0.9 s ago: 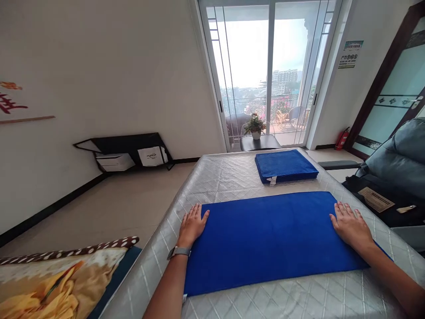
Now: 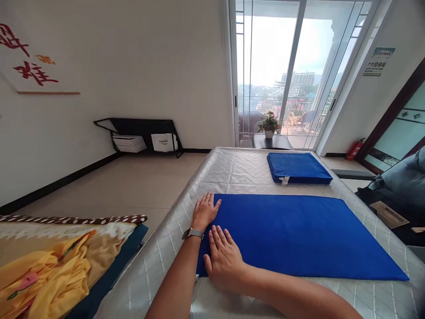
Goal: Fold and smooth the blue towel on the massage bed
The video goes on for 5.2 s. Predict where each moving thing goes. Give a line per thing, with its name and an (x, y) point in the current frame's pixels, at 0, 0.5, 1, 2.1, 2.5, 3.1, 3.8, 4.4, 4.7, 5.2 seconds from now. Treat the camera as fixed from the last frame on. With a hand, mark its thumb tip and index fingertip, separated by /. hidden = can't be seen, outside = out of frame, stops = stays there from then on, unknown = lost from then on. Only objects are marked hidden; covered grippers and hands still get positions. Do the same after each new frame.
right hand: (202, 257)/(209, 232) (235, 251)/(240, 228) (286, 246)/(287, 226) (358, 246)/(360, 231) (328, 230)/(331, 217) (240, 216)/(244, 202) (311, 204)/(311, 196) (331, 205)/(332, 198) stops

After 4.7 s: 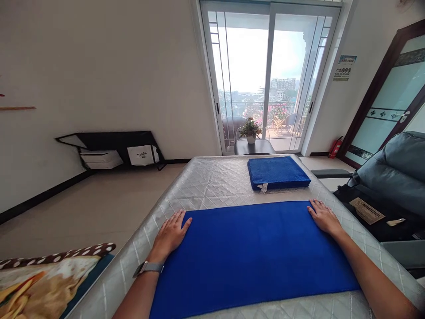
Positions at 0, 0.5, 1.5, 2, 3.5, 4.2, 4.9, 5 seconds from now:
left hand: (188, 221)/(185, 212) (189, 221)/(185, 211) (197, 219)/(197, 211) stops
right hand: (310, 209)/(310, 201) (310, 209)/(311, 201) (202, 230)/(206, 216) (198, 229)/(204, 214) (231, 219)/(241, 206) (287, 211)/(292, 201) (310, 208)/(311, 201) (309, 208)/(311, 200)

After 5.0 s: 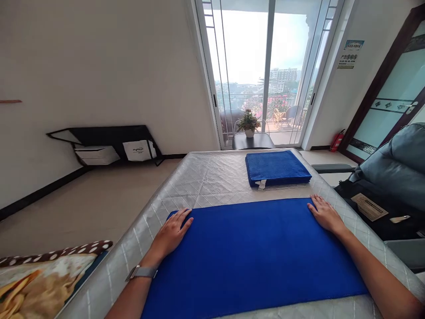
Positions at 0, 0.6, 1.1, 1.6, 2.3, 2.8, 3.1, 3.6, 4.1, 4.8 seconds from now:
right hand: (310, 205)/(311, 197) (310, 205)/(312, 196) (258, 210)/(260, 197) (182, 234)/(197, 214) (185, 233)/(198, 214) (193, 227)/(208, 209) (207, 222)/(220, 206) (239, 214)/(248, 201) (263, 209)/(270, 197) (300, 204)/(303, 195)

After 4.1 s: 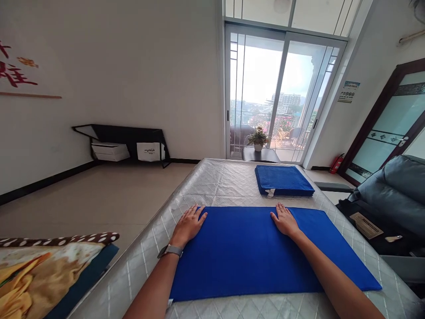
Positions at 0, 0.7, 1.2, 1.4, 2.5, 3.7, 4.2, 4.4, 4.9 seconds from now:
right hand: (272, 213)/(277, 205) (304, 213)/(306, 206) (312, 214)/(314, 207) (313, 214)/(316, 207) (208, 253)/(219, 231) (326, 254)/(328, 240) (329, 245)/(331, 233) (285, 232)/(287, 219) (230, 223)/(235, 211)

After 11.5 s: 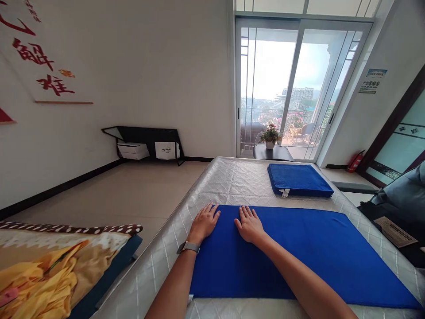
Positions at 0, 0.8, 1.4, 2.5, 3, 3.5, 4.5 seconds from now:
right hand: (235, 220)/(240, 208) (330, 221)/(330, 212) (334, 222)/(333, 214) (337, 220)/(336, 212) (243, 221)/(242, 210) (223, 221)/(228, 209) (231, 218)/(237, 206)

